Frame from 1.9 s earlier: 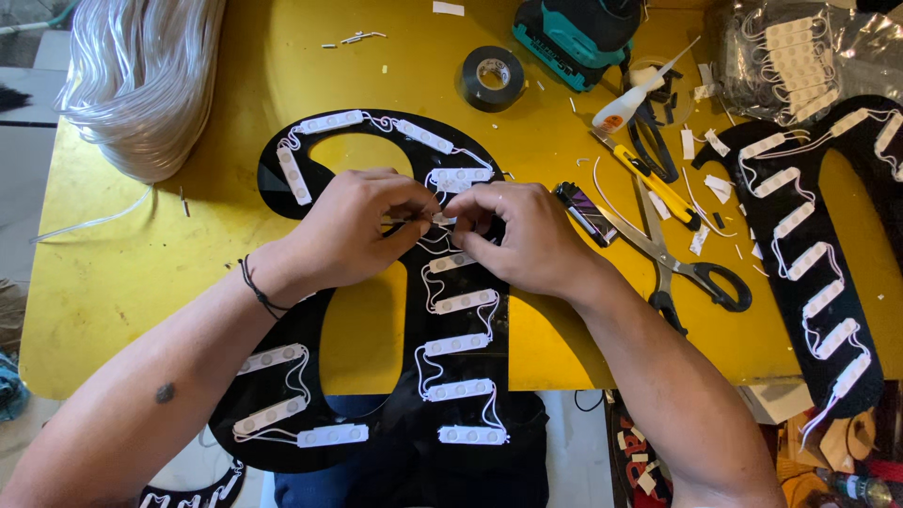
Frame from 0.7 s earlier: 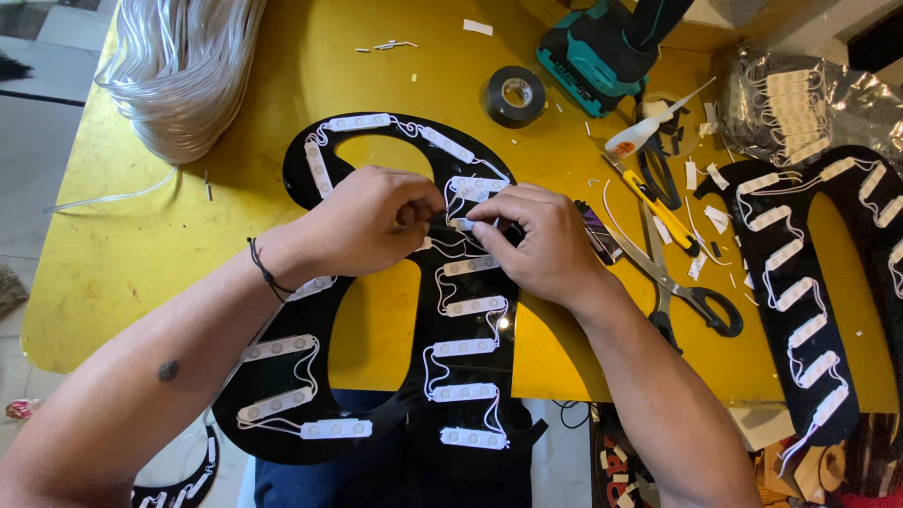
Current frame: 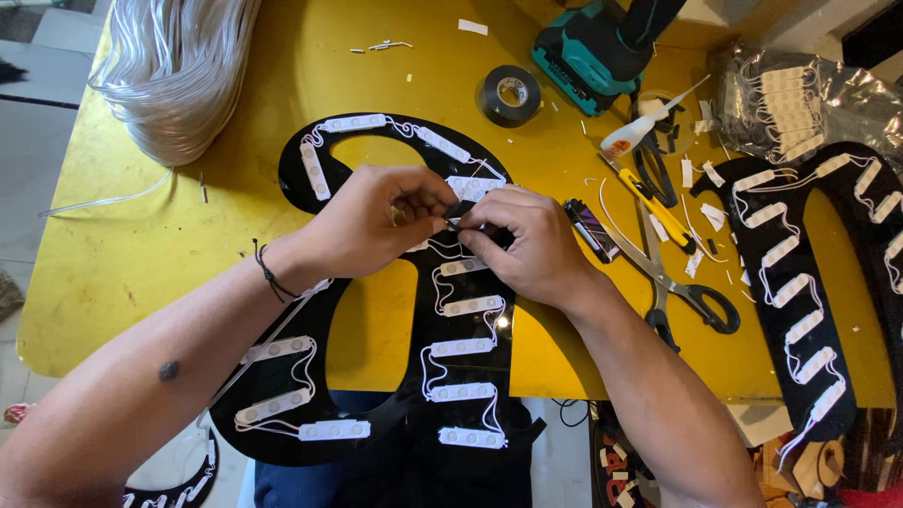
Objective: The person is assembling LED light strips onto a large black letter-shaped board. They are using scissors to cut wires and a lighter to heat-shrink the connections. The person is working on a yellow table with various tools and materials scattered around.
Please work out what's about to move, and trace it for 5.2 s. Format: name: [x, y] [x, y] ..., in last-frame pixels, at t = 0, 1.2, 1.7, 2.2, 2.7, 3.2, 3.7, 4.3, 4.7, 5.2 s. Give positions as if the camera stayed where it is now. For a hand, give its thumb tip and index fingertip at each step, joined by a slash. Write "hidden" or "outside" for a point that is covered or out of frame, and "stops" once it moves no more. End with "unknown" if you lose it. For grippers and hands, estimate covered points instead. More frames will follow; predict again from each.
thin white wire ends: [447, 223] [449, 222] [450, 224] [448, 223] [456, 223] [457, 238] stops
left hand: [440, 225]/[453, 207] [436, 223]/[442, 226] [437, 228]/[447, 226] [439, 223]/[450, 223] [449, 219]/[458, 221] [442, 242]/[448, 237] [439, 245]/[438, 242] [440, 242]/[447, 241] [446, 236]/[456, 231] [447, 236]/[446, 239]
right hand: [459, 228]/[459, 232] [473, 206]/[463, 200] [455, 224]/[455, 216] [735, 145]/[730, 143] [625, 186]/[618, 172] [466, 257]/[470, 255] [463, 239]/[463, 242] [463, 239]/[460, 236] [461, 242]/[467, 244] [465, 238]/[467, 242]

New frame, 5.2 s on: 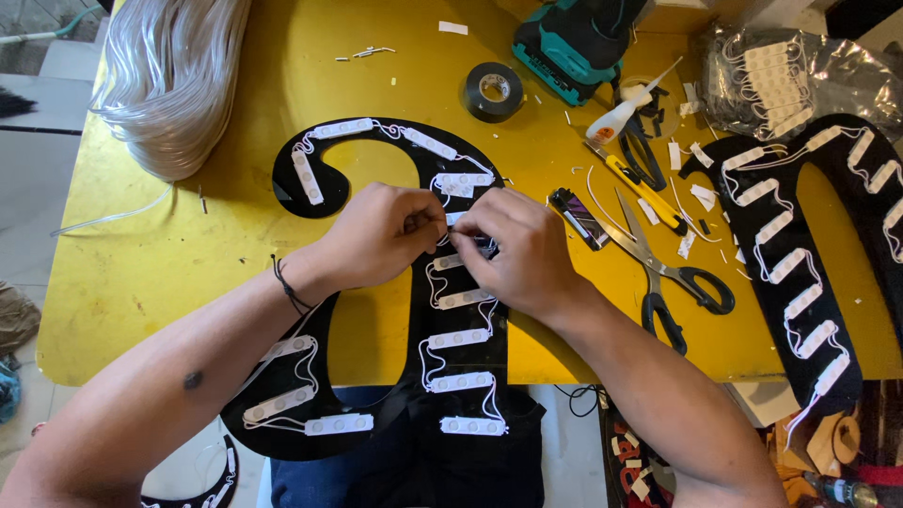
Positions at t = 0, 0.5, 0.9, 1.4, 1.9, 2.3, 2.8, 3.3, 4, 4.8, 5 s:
right hand: [455, 231]/[456, 235] [453, 238]/[450, 240] [446, 239]/[454, 231] [447, 236]/[455, 237] [464, 230]/[447, 237] [463, 222]/[443, 211] [448, 235]/[433, 206] [449, 242]/[445, 227] [444, 232]/[451, 229] [451, 234]/[443, 214] [450, 233]/[440, 208]

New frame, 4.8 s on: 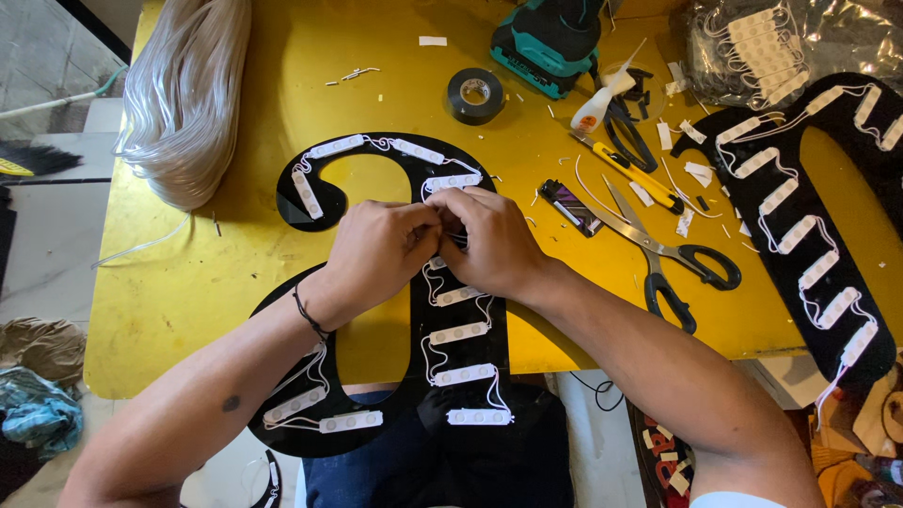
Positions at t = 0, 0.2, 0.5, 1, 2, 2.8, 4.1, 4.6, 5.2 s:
right hand: [438, 233]/[428, 214] [437, 231]/[423, 208] [455, 231]/[431, 201] [467, 220]/[439, 195] [449, 226]/[460, 230] [451, 226]/[452, 230] [443, 228]/[444, 233] stops

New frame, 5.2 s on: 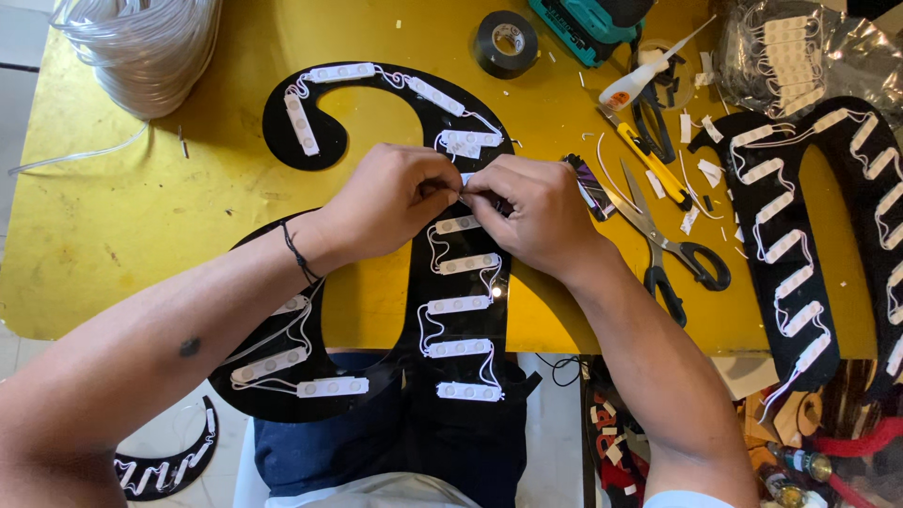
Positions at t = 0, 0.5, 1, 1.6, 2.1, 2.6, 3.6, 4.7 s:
right hand: [472, 191]/[466, 196] [469, 198]/[473, 205] [454, 193]/[462, 202] [476, 179]/[465, 156] [456, 185]/[450, 197] [454, 186]/[454, 187] [460, 179]/[459, 187] [454, 188]/[461, 193]

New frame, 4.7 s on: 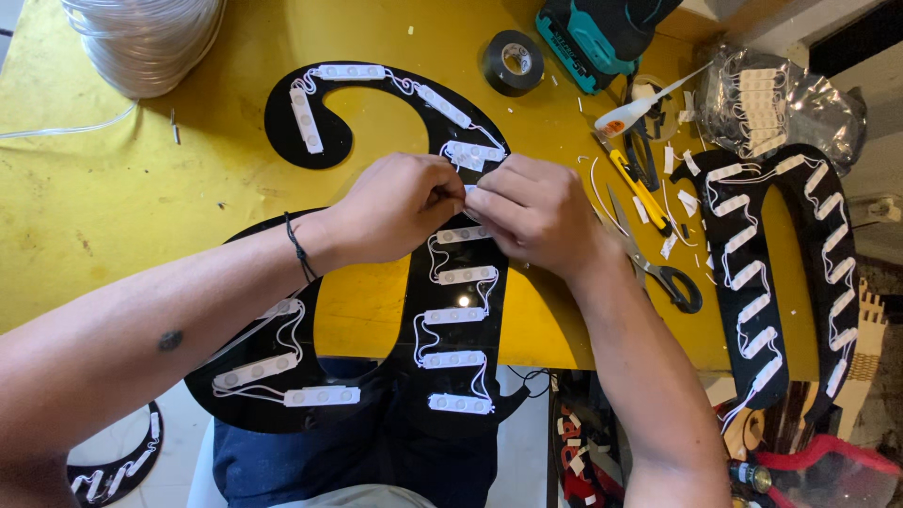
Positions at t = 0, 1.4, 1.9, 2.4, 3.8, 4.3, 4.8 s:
right hand: [465, 201]/[470, 206] [480, 187]/[475, 204] [478, 193]/[479, 204] [491, 189]/[484, 180] [471, 194]/[486, 206] [484, 199]/[481, 200] [475, 195]/[489, 209]

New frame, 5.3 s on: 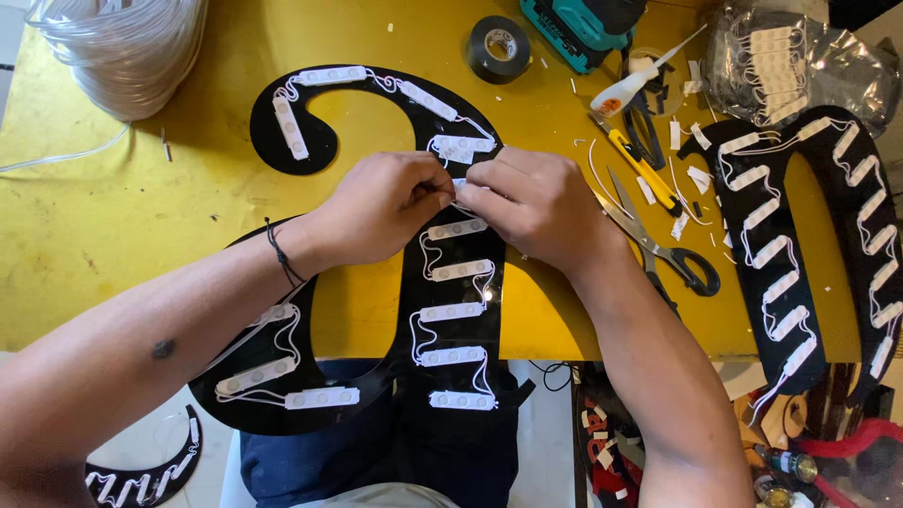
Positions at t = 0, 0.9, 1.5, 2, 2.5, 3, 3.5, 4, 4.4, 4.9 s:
black-handled scissors: hidden [646, 253] [677, 298] [536, 322] [453, 272] [448, 267] [461, 270] [659, 264] [670, 264] [685, 263]
thin white wire ends: [456, 195] [455, 200] [459, 211] [451, 209] [449, 210] [447, 207] [447, 207] [437, 201] [450, 205] [456, 201]
right hand: [459, 190]/[463, 196] [657, 278]/[685, 251] [670, 335]/[680, 292] [518, 384]/[551, 304] [463, 325]/[479, 269] [453, 320]/[474, 261] [464, 310]/[478, 266] [655, 308]/[688, 280] [597, 243]/[595, 218] [460, 199]/[462, 202]

